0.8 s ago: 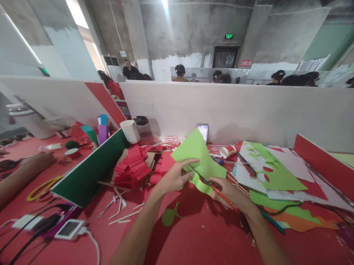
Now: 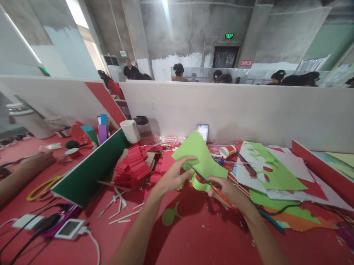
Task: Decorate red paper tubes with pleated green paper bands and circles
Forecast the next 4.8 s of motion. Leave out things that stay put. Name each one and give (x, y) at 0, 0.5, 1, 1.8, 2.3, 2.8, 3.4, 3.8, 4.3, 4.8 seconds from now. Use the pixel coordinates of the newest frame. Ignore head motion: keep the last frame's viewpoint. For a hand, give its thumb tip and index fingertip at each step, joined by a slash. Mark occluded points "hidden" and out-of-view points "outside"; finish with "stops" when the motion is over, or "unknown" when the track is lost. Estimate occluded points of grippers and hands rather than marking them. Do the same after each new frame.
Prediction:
large light green paper sheet: (200, 158) (201, 158) (203, 159) (201, 160) (202, 160) (203, 164) (203, 165) (203, 165) (203, 165) (206, 167)
right hand: (205, 193)/(204, 187) (206, 196)/(205, 191) (205, 197)/(205, 190) (203, 192)/(202, 188) (206, 192)/(205, 189) (205, 197)/(208, 194) (204, 195)/(205, 191) (204, 193)/(202, 187) (206, 196)/(204, 192) (209, 199)/(206, 193)

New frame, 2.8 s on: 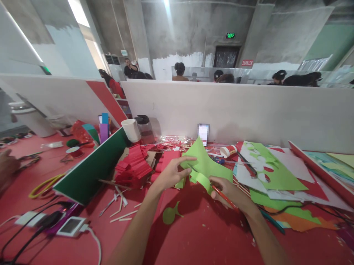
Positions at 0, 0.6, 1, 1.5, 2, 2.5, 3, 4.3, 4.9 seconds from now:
large light green paper sheet: (204, 163) (204, 164) (204, 164) (204, 164) (207, 167) (208, 168) (208, 169) (208, 172) (210, 174)
long light green paper strip: (205, 183) (203, 184) (199, 186) (202, 187) (203, 190) (202, 190) (198, 190) (200, 202) (199, 204)
left hand: (193, 170)/(197, 161) (195, 170)/(199, 161) (196, 170)/(198, 161) (192, 170)/(195, 158) (194, 173)/(198, 161) (196, 175)/(199, 163) (195, 175)/(200, 162) (194, 178)/(199, 165) (195, 182)/(200, 168)
right hand: (206, 196)/(209, 193) (205, 194)/(205, 190) (204, 192)/(203, 186) (207, 195)/(205, 191) (209, 198)/(206, 192) (209, 198)/(203, 190) (205, 194)/(205, 192) (204, 199)/(204, 194) (203, 203)/(203, 196)

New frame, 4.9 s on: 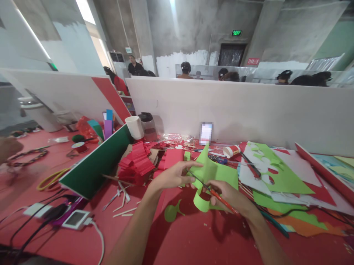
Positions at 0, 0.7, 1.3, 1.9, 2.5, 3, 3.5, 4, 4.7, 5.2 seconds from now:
large light green paper sheet: (213, 174) (214, 174) (213, 175) (213, 177) (212, 174) (211, 175) (212, 185) (218, 201) (217, 192) (212, 197)
long light green paper strip: (202, 204) (199, 207) (200, 204) (201, 202) (219, 206) (222, 211) (219, 216) (194, 227) (198, 225) (196, 233)
scissors with red and yellow handles: (213, 192) (212, 192) (211, 193) (212, 196) (212, 199) (212, 201) (243, 214) (264, 173) (268, 183) (305, 225)
left hand: (198, 181)/(204, 167) (198, 181)/(203, 166) (197, 181)/(203, 167) (196, 181)/(203, 167) (197, 185)/(201, 167) (197, 185)/(202, 167) (186, 173)/(191, 169) (192, 181)/(195, 183) (189, 172)/(197, 173) (187, 169)/(192, 171)
right hand: (206, 203)/(206, 195) (204, 199)/(205, 195) (205, 201)/(205, 195) (205, 199)/(206, 198) (207, 201)/(202, 196) (207, 200)/(203, 197) (235, 213)/(228, 205) (258, 176)/(257, 170) (264, 179)/(268, 174) (220, 182)/(214, 170)

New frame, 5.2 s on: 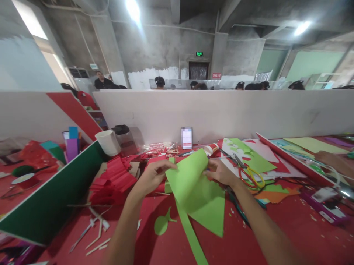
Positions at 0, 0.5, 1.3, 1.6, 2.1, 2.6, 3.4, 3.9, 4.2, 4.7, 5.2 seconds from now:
large light green paper sheet: (198, 190) (241, 187) (245, 187) stops
long light green paper strip: (189, 230) (215, 217) (195, 222) (202, 224) (204, 224) (199, 225) (201, 223) (201, 222) (198, 222) (199, 222) (201, 223)
left hand: (171, 170)/(177, 171) (182, 170)/(183, 172) (193, 176)/(194, 180) (194, 175)/(193, 179) (195, 174)/(194, 176) (194, 177)/(193, 181) (195, 173)/(193, 179) (196, 173)/(193, 179) (196, 174)/(194, 177) stops
right hand: (203, 174)/(197, 166) (234, 157)/(237, 149) (192, 184)/(190, 178) (192, 181)/(190, 175) (194, 175)/(196, 176) (197, 177)/(198, 181) (197, 176)/(196, 177) (198, 176)/(195, 176) stops

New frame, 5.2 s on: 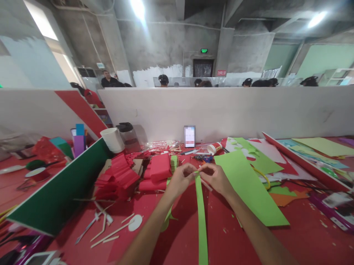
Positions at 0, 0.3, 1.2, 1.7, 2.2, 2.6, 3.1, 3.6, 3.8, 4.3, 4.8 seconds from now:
long light green paper strip: (202, 222) (204, 223) (205, 229) (208, 227) (205, 228) (203, 229) (205, 229) (201, 228) stops
left hand: (200, 172)/(197, 174) (200, 172)/(197, 177) (200, 175)/(200, 180) (201, 174)/(201, 178) (200, 174)/(198, 182) (200, 175)/(198, 182) (203, 177)/(206, 176) (202, 174)/(204, 175) (201, 174)/(202, 174) stops
right hand: (200, 173)/(198, 172) (201, 173)/(198, 173) (201, 176)/(200, 174) (203, 173)/(202, 173) (201, 175)/(201, 174) (201, 177)/(201, 175) (203, 176)/(207, 173) (203, 174)/(206, 172) (202, 174)/(205, 172) (202, 174)/(204, 172) (202, 173)/(201, 172)

